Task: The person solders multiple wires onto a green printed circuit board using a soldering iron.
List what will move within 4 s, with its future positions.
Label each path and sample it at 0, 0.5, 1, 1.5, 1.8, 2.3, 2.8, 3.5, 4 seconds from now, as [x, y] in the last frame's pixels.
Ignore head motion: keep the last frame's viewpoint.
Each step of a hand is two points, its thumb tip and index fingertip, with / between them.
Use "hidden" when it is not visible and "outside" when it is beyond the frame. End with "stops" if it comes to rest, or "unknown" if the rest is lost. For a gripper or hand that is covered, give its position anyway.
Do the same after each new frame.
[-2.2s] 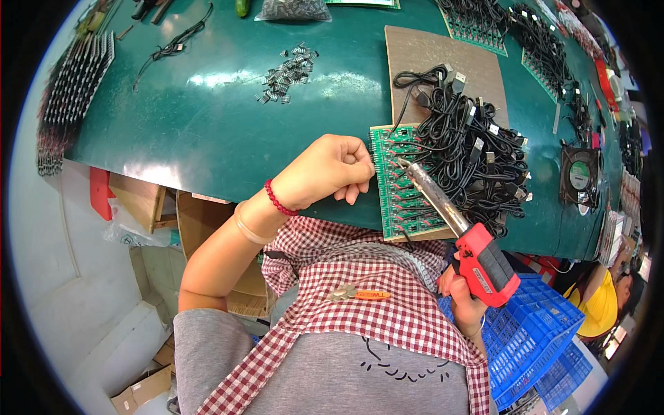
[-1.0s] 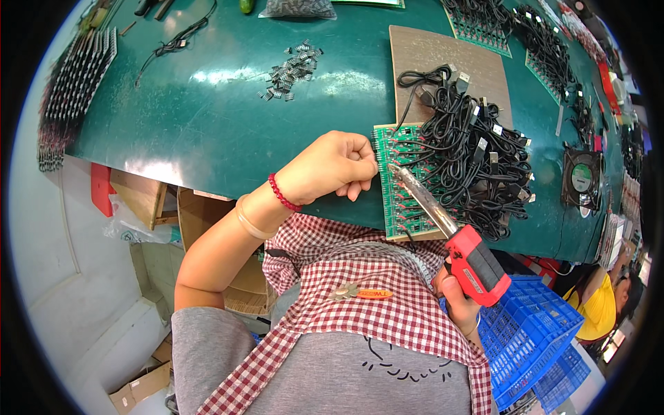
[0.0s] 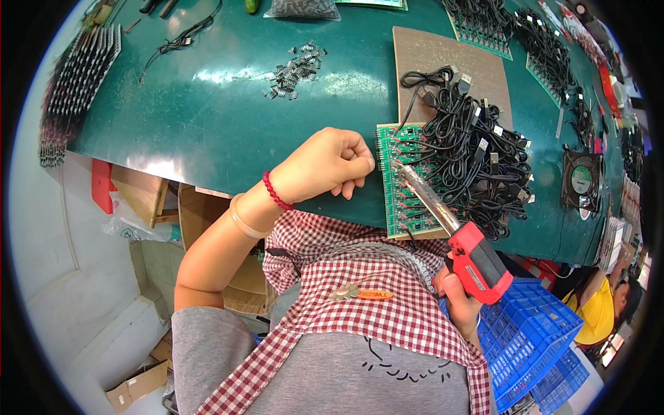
red soldering gun: [466, 240] [473, 237] [478, 238] [461, 201] [442, 201] [490, 224] [465, 249] [460, 248] [458, 253]
small black capacitor: hidden hidden hidden [421, 243] [409, 248] [380, 186] [380, 176] stops
left hand: [372, 165]/[365, 170] [303, 94]/[292, 90] [295, 95]/[284, 96] [416, 243]/[411, 243] [400, 251]/[402, 244] [378, 187]/[374, 194] [379, 177]/[372, 184] stops
right hand: [443, 279]/[444, 273] [448, 276]/[454, 251] [454, 277]/[461, 251] [415, 258]/[425, 243] [408, 259]/[425, 230] [451, 267]/[464, 238] [445, 284]/[450, 262] [437, 283]/[439, 281] [434, 288]/[436, 283]

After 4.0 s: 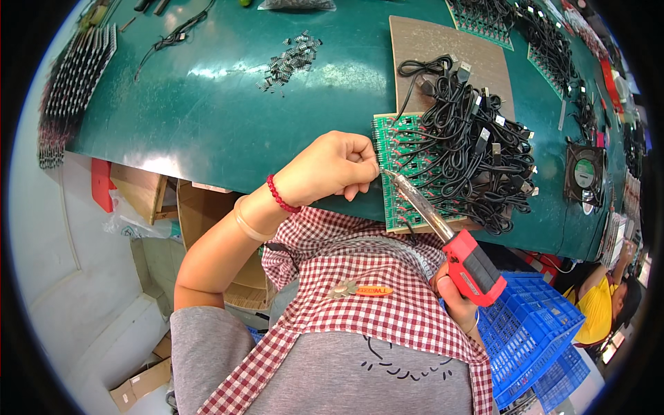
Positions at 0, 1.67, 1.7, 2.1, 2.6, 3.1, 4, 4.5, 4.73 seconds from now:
red soldering gun: [460, 247] [465, 244] [464, 243] [464, 242] [487, 242] [468, 238] [465, 193] [433, 200] [485, 215]
small black capacitor: hidden hidden hidden hidden hidden hidden [417, 250] [403, 252] [384, 201]
left hand: [377, 172]/[369, 177] [377, 171]/[372, 177] [377, 171]/[372, 177] [337, 122]/[331, 127] [275, 85]/[270, 82] [274, 81]/[269, 75] [410, 252]/[407, 247] [392, 251]/[393, 249] [383, 203]/[378, 206]
right hand: [436, 283]/[438, 278] [442, 280]/[450, 258] [442, 280]/[450, 257] [444, 278]/[452, 256] [453, 278]/[455, 270] [444, 275]/[452, 254] [420, 256]/[438, 217] [406, 257]/[418, 229] [438, 260]/[449, 236]

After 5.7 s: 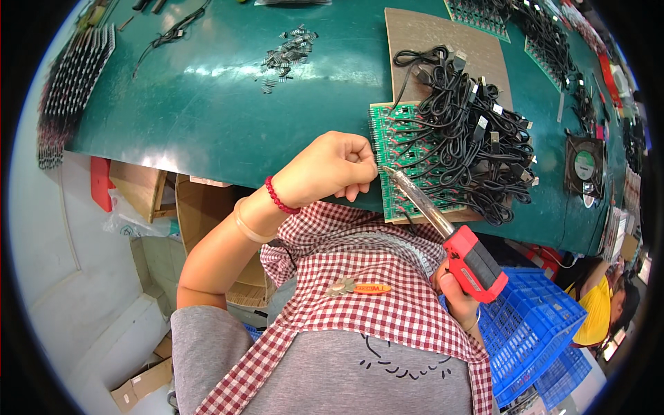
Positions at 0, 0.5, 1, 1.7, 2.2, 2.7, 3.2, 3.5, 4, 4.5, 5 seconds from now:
red soldering gun: [460, 243] [464, 242] [460, 249] [489, 241] [511, 231] [451, 202] [490, 221] [476, 252] [461, 250] [461, 256] [463, 256]
small black capacitor: hidden hidden hidden hidden hidden [410, 247] [384, 202] [378, 183] stops
left hand: [373, 171]/[369, 176] [374, 171]/[368, 175] [375, 172]/[370, 176] [288, 82]/[277, 76] [353, 133]/[353, 129] [400, 248]/[401, 246] [379, 200]/[376, 202] [376, 178]/[370, 185] [376, 178]/[370, 185] [376, 177]/[370, 184] [374, 182]/[369, 186]
right hand: [437, 278]/[439, 278] [444, 279]/[448, 257] [436, 283]/[436, 281] [462, 279]/[466, 249] [473, 267]/[478, 238] [410, 257]/[419, 236] [457, 261]/[464, 232] [452, 287]/[458, 258] [437, 283]/[440, 280] [433, 288]/[437, 287] [440, 289]/[442, 283]

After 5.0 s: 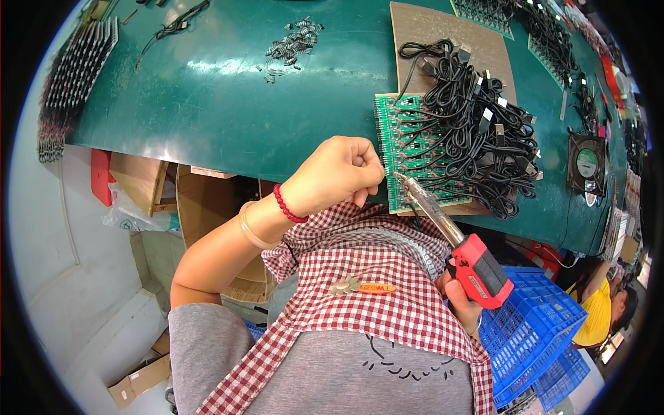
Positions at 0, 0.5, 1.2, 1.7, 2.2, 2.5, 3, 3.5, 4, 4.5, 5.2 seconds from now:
red soldering gun: [468, 251] [485, 249] [473, 209] [432, 178] [407, 193] [413, 181] [503, 226] [476, 246] [465, 240] [463, 247] [462, 250]
small black capacitor: hidden hidden hidden [406, 233] [400, 236] [398, 234] [378, 199] [383, 182] stops
left hand: [380, 173]/[375, 177] [369, 156]/[360, 157] [316, 103]/[321, 101] [397, 232]/[397, 225] [392, 244]/[390, 233] [392, 235]/[389, 231] [373, 196]/[372, 198] [382, 179]/[374, 185] stops
right hand: [444, 285]/[446, 279] [461, 282]/[455, 275] [443, 262]/[452, 239] [409, 244]/[422, 214] [408, 246]/[424, 210] [408, 230]/[421, 208] [485, 269]/[470, 256] [464, 283]/[461, 261] [451, 279]/[453, 257] [442, 283]/[442, 279] [440, 287]/[441, 282]

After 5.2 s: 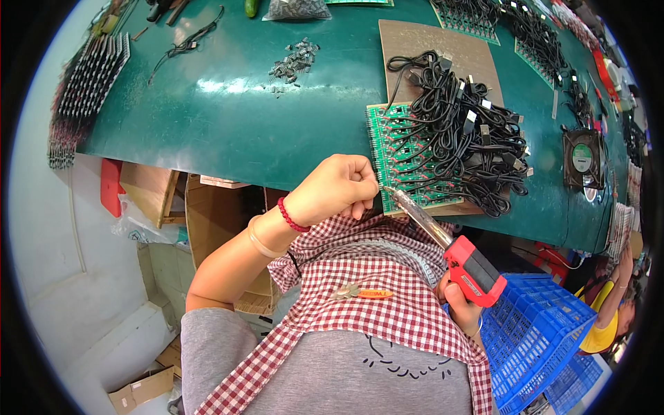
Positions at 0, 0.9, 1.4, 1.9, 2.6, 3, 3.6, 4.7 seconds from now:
red soldering gun: [460, 252] [460, 253] [475, 247] [481, 235] [466, 180] [435, 179] [447, 196] [465, 256]
small black capacitor: hidden hidden hidden hidden hidden [415, 238] [384, 235] [381, 196]
right hand: [441, 290]/[441, 285] [440, 293]/[441, 285] [458, 283]/[460, 258] [470, 269]/[468, 248] [436, 234]/[443, 223] [413, 233]/[420, 220] [431, 245]/[435, 235] [446, 290]/[449, 284]

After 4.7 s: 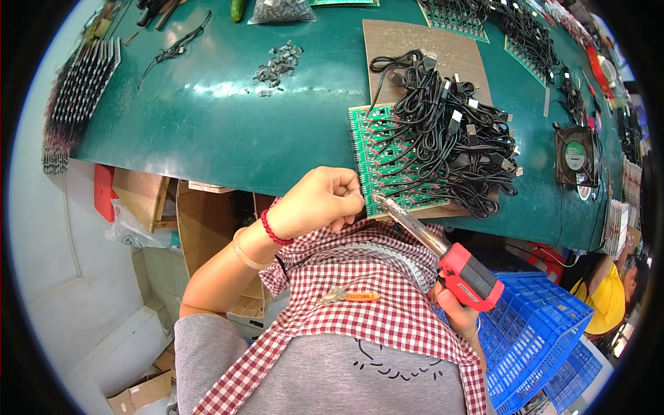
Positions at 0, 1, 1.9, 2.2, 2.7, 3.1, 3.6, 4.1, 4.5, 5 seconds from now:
red soldering gun: [454, 259] [453, 259] [470, 266] [489, 254] [494, 242] [471, 213] [432, 204] [411, 204] [466, 241] [454, 267]
small black capacitor: hidden hidden hidden hidden hidden hidden [401, 257] [387, 254] [366, 217] [367, 210]
left hand: [361, 204]/[355, 208] [363, 202]/[357, 206] [363, 202]/[355, 209] [274, 98]/[266, 95] [264, 89]/[257, 90] [366, 201]/[364, 202] [396, 256]/[394, 257] [376, 259]/[378, 256] [360, 215]/[359, 221] [363, 212]/[359, 218]
right hand: [435, 294]/[438, 288] [434, 296]/[435, 289] [446, 298]/[448, 280] [464, 286]/[467, 261] [471, 274]/[471, 252] [425, 260]/[445, 229] [406, 259]/[424, 229] [391, 261]/[401, 232] [440, 281]/[447, 252] [433, 298]/[437, 292]

